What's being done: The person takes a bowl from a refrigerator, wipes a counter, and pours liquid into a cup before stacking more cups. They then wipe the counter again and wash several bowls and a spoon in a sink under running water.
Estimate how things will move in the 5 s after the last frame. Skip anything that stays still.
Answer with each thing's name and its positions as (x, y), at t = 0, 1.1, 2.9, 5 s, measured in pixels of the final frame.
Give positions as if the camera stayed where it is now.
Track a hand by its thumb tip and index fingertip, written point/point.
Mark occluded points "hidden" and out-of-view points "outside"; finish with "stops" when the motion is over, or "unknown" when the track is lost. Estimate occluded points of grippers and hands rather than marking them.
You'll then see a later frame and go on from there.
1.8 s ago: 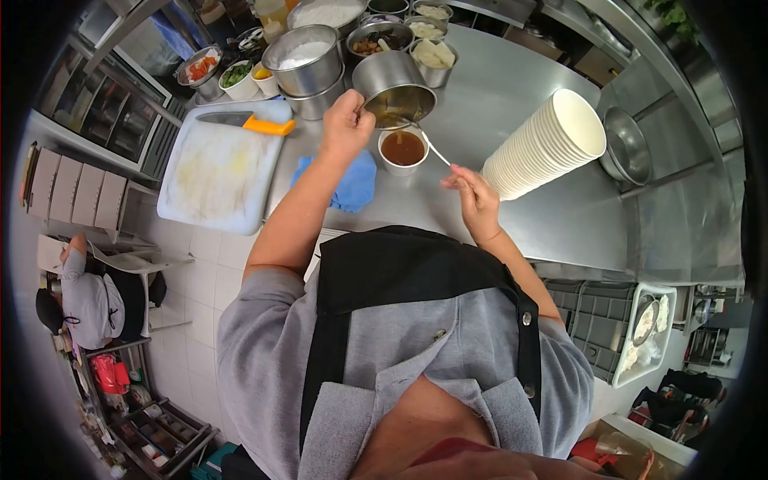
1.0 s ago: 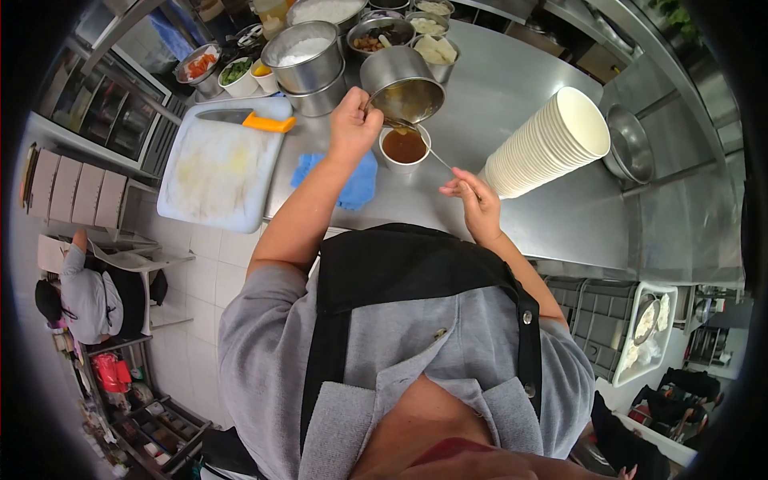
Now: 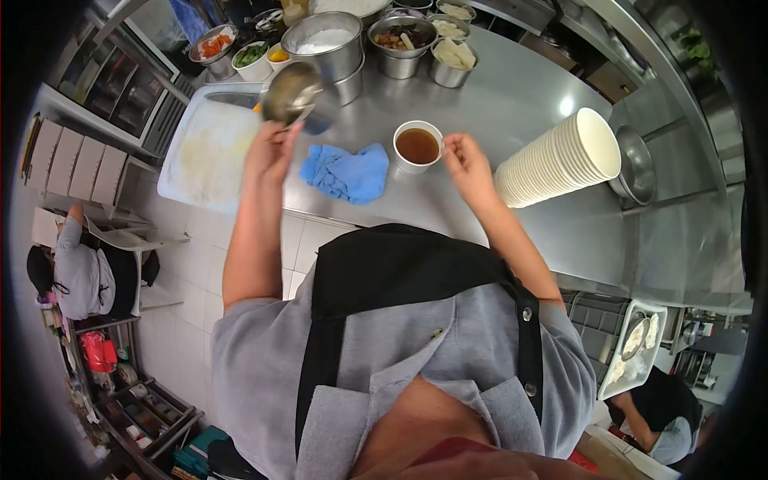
small steel pot: (300, 97) (201, 157) stops
metal spoon: (300, 108) (199, 159) stops
white paper cup of sauce: (418, 146) (390, 92) stops
left hand: (281, 121)/(278, 122) (293, 151)/(289, 158) unknown
right hand: (443, 152)/(445, 138) (406, 130)/(406, 118) unknown

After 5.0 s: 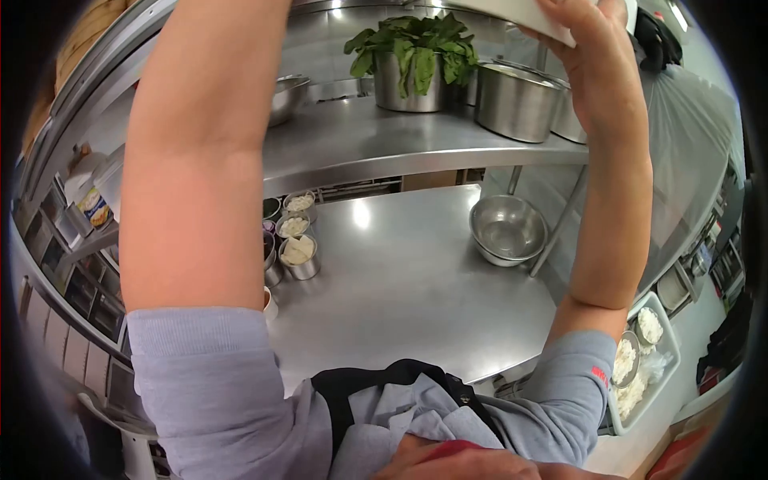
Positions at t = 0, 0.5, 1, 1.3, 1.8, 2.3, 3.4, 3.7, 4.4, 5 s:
small steel pot: (156, 368) (156, 368) (156, 368) (156, 368) (156, 368) (156, 368) (156, 368) (156, 368) (109, 376) (97, 334)
metal spoon: (154, 369) (154, 369) (154, 369) (154, 369) (154, 369) (154, 369) (154, 369) (154, 369) (102, 371) (92, 328)

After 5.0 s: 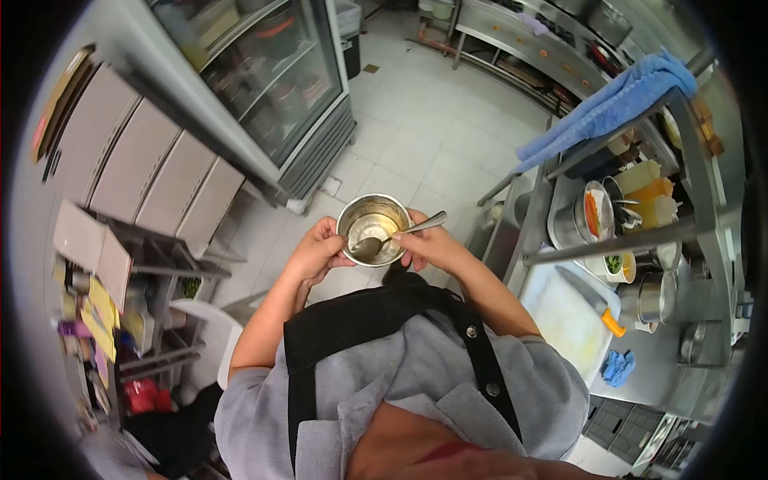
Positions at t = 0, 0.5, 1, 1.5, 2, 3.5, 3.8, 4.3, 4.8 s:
small steel pot: (373, 230) (392, 79) (400, 6) outside outside outside outside outside outside
metal spoon: (397, 234) (399, 63) outside outside outside outside outside outside outside
left hand: (346, 237)/(340, 234) (371, 81)/(368, 79) (388, 9)/(384, 7) outside outside outside outside outside outside
right hand: (394, 237)/(395, 219) (426, 95)/(423, 90) (440, 42)/(441, 44) (452, 11)/(451, 11) outside outside stops

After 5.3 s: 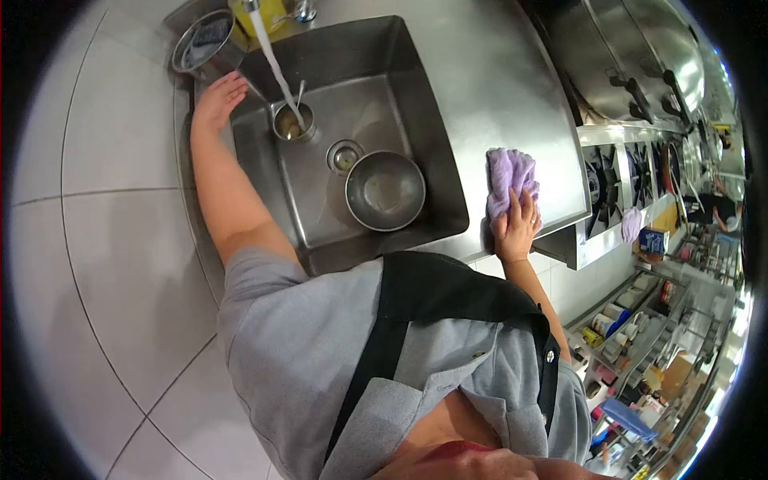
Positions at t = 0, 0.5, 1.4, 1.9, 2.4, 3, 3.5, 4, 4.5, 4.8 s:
small steel pot: (293, 122) (293, 119) hidden hidden (306, 135) (291, 128) (294, 127) (294, 120) stops
metal spoon: (299, 101) (299, 98) hidden hidden (311, 111) (301, 102) stops
purple cloth: (511, 186) (515, 186) (542, 217) (547, 227) (542, 223) (546, 215) (519, 194) (518, 190) (520, 183) (546, 188)
left hand: (232, 80)/(237, 75) (290, 121)/(279, 130) (342, 98)/(330, 90) (344, 152)/(340, 141) (309, 122)/(308, 118) (278, 130)/(279, 130) (279, 139)/(276, 138) (304, 130)/(311, 132) (289, 4)/(278, 12) (290, 16)/(279, 8)

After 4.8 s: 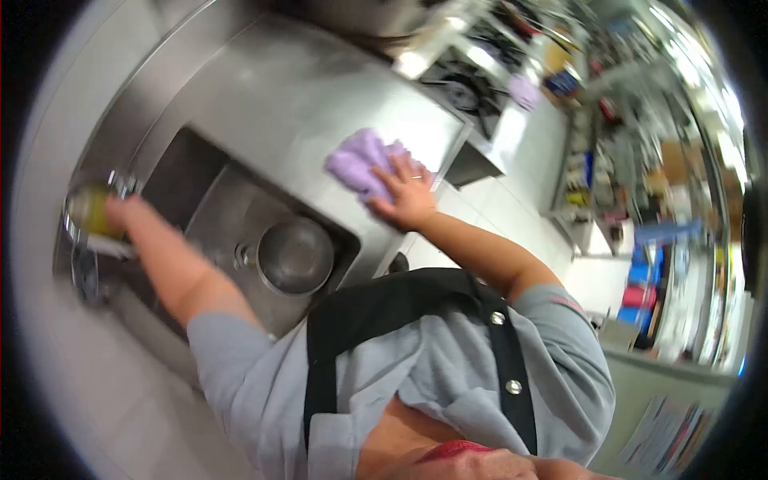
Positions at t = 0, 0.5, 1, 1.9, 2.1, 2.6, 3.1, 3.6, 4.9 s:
purple cloth: (372, 166) (418, 172) (482, 185) (514, 154) hidden hidden hidden hidden hidden
chrome faucet handle: (122, 186) (119, 185) (175, 198) hidden hidden hidden hidden hidden hidden
left hand: (122, 196)/(111, 196) (113, 175)/(111, 182) (391, 171)/(389, 145) (551, 133)/(560, 118) (569, 173)/(569, 171) (600, 199)/(590, 193) (616, 217)/(615, 214) (623, 211)/(621, 209) (651, 283)/(651, 284)
right hand: (373, 202)/(377, 169) (377, 204)/(381, 169) (400, 218)/(394, 189) (555, 239)/(553, 236) (574, 234)/(571, 233) (580, 253)/(575, 255) (611, 241)/(609, 240) (620, 225)/(623, 227) (639, 292)/(638, 293)

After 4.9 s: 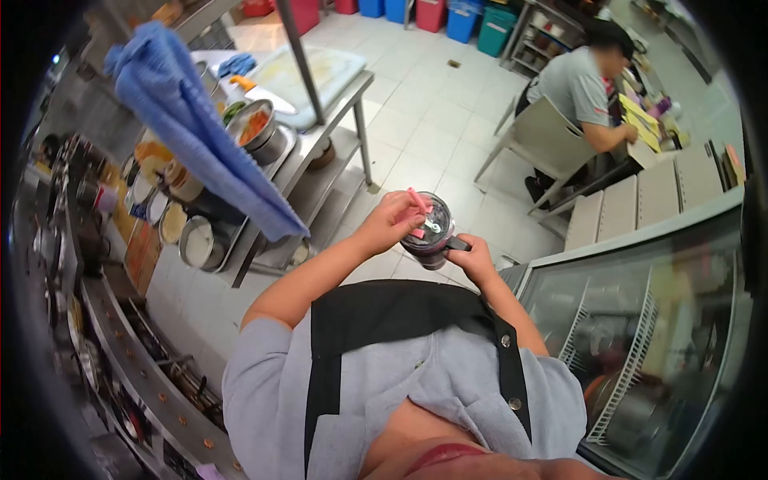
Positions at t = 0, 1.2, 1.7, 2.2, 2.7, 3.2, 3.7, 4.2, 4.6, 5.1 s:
pink tumbler with handle and straw: (430, 230) (512, 297) (508, 292) (516, 286) (523, 271) (543, 266) (553, 264) (493, 233) (378, 217) (308, 194)
left hand: (424, 225)/(428, 207) (545, 395)/(572, 394) (551, 419)/(564, 405) (560, 384)/(593, 387) (576, 361)/(609, 357) (595, 341)/(625, 338) (604, 326)/(628, 331) (538, 266)/(551, 265) (353, 216)/(353, 207) (289, 212)/(287, 208)
right hand: (447, 254)/(450, 253) (539, 305)/(542, 290) (532, 304)/(531, 287) (536, 297)/(537, 281) (540, 285)/(540, 269) (552, 283)/(552, 267) (558, 282)/(559, 266) (519, 255)/(521, 242) (398, 228)/(403, 227) (302, 199)/(306, 193)

